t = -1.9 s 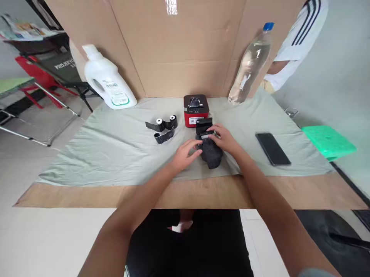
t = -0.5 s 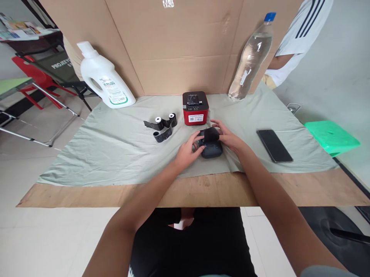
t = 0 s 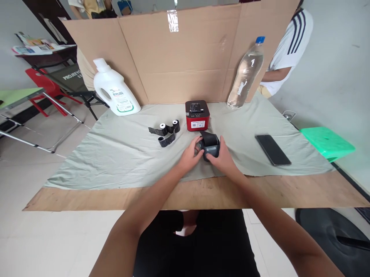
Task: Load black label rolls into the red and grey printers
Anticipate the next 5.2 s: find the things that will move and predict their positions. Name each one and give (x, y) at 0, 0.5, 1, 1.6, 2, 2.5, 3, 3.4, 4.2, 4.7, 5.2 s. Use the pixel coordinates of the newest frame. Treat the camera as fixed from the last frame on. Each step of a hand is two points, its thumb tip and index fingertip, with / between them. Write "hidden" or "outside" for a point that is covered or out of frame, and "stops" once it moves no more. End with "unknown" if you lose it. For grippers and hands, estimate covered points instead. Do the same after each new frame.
small grey label printer: (210, 145) (224, 117) stops
red and black label printer: (197, 115) (197, 115) (197, 115) (197, 115) (197, 115) (198, 117) (204, 142) (203, 143) (204, 141) (203, 140) (202, 139)
black smartphone: (273, 149) (273, 149) (273, 149) (292, 150) (296, 152) stops
left hand: (202, 151)/(200, 136) (207, 159)/(207, 148) (207, 160)/(207, 149) (207, 160)/(208, 149) (195, 140)/(195, 130) (192, 131)/(191, 113) (192, 166)/(189, 142) (177, 149)/(181, 137) (189, 140)/(185, 142) (191, 143)/(189, 140) (197, 148)/(197, 134)
right hand: (207, 152)/(217, 134) (218, 127)/(237, 111) (239, 137)/(253, 127) (287, 155)/(305, 144) (239, 129)/(242, 121) (201, 124)/(204, 110) (208, 154)/(214, 134) (219, 142)/(222, 132) (218, 137)/(216, 137) (219, 133)/(211, 133) (205, 128)/(206, 129)

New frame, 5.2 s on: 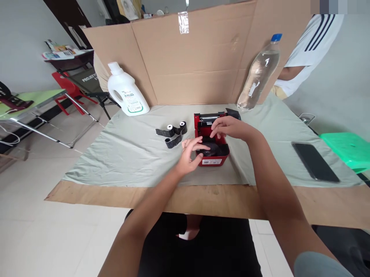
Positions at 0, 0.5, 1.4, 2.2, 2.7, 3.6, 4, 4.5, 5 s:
black label roll: (211, 145) (208, 141) (189, 135) (147, 130) (145, 137) (143, 145) stops
black label roll: (170, 130) (170, 130) (170, 130) (170, 130) (170, 130) (165, 122) (193, 142) (209, 137) (207, 139)
left hand: (203, 152)/(204, 137) (197, 150)/(199, 140) (187, 138)/(184, 131) unknown
right hand: (213, 132)/(213, 132) (210, 143)/(211, 145) (191, 138)/(188, 134) (150, 131)/(146, 129) (145, 152)/(139, 145) (166, 124)/(162, 120) (197, 145)/(195, 139) (213, 136)/(210, 136) (214, 137)/(208, 137)

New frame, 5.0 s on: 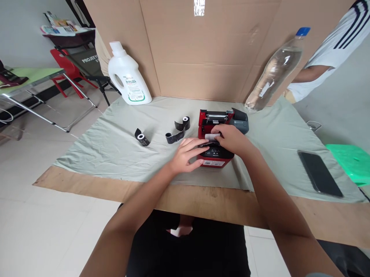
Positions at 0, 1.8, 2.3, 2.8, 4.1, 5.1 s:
small grey label printer: (240, 122) (240, 122) (240, 122) (240, 122) (218, 154) (222, 155)
red and black label printer: (215, 144) (215, 145) (216, 111) (213, 110) stops
left hand: (204, 161)/(210, 149) (205, 151)/(201, 132) unknown
right hand: (219, 137)/(212, 136) (225, 140)/(226, 126) (215, 125)/(222, 104) (221, 118)/(228, 103) (206, 165)/(231, 141) (236, 135)/(224, 133)

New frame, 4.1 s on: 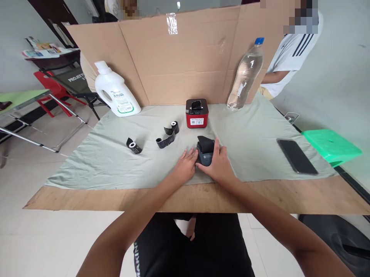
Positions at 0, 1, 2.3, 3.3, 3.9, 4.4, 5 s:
black label roll: hidden (204, 145) (188, 141) (183, 140) (183, 142) (184, 143) (186, 146)
left hand: (192, 164)/(199, 152) (200, 165)/(208, 164) (185, 144)/(183, 140) (185, 144)/(182, 139) (185, 146)/(183, 140) (185, 148)/(185, 134) (188, 155)/(185, 142)
right hand: (197, 164)/(216, 138) (218, 132)/(209, 132) (186, 144)/(185, 139) (187, 140)/(182, 135) (189, 143)/(184, 137) (189, 145)/(184, 141) (195, 143)/(189, 136)

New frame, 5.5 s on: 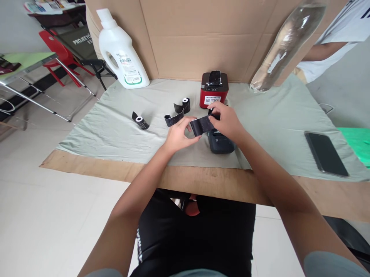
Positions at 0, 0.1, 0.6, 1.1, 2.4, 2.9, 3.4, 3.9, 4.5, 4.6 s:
black label roll: (198, 127) (198, 126) (193, 128) (200, 117) (190, 128) (191, 129) (167, 92) (155, 112) stops
loose thin black label roll: (172, 120) (172, 120) (172, 120) (172, 120) (172, 120) (172, 120) (172, 120) (172, 120) (196, 115) (199, 117)
left hand: (198, 136)/(197, 121) (197, 136)/(196, 121) (198, 135)/(195, 119) (198, 127)/(195, 121) (196, 131)/(192, 118) (198, 132)/(193, 115) (199, 129)/(187, 112) (200, 131)/(192, 114) (191, 118)/(192, 114) (200, 126)/(196, 115)
right hand: (211, 118)/(207, 111) (209, 118)/(205, 111) (197, 122)/(198, 117) (199, 122)/(201, 114) (198, 131)/(188, 128) (200, 127)/(189, 127) (172, 95)/(164, 88) (158, 105)/(156, 98) (196, 121)/(199, 111) (200, 126)/(201, 115)

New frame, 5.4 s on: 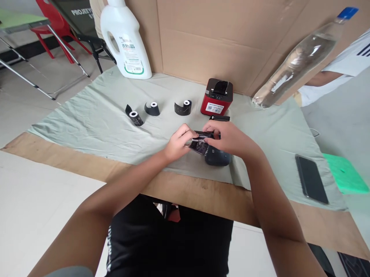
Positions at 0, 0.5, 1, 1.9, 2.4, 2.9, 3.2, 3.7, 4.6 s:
small grey label printer: (218, 151) (218, 151) (218, 151) (217, 149) (215, 146) (244, 116) (242, 114) (247, 118) (247, 118)
red and black label printer: (217, 98) (217, 98) (217, 98) (217, 98) (217, 98) (217, 98) (217, 98) (218, 100) (212, 129)
loose thin black label roll: (202, 138) (220, 139) (217, 140) hidden hidden hidden hidden hidden hidden
left hand: (198, 141)/(199, 139) (199, 142)/(201, 143) (200, 145)/(202, 143) (202, 152)/(201, 155) (201, 147)/(199, 150) (205, 159)/(210, 146) (201, 128)/(203, 114) (205, 112)/(210, 92) (186, 144)/(196, 127)
right hand: (207, 138)/(205, 137) (225, 139)/(218, 135) (221, 138)/(216, 141) (222, 144)/(225, 135) (207, 157)/(233, 135) (234, 120)/(262, 110) (231, 115)/(250, 100) (214, 112)/(226, 100) (209, 146)/(233, 122)

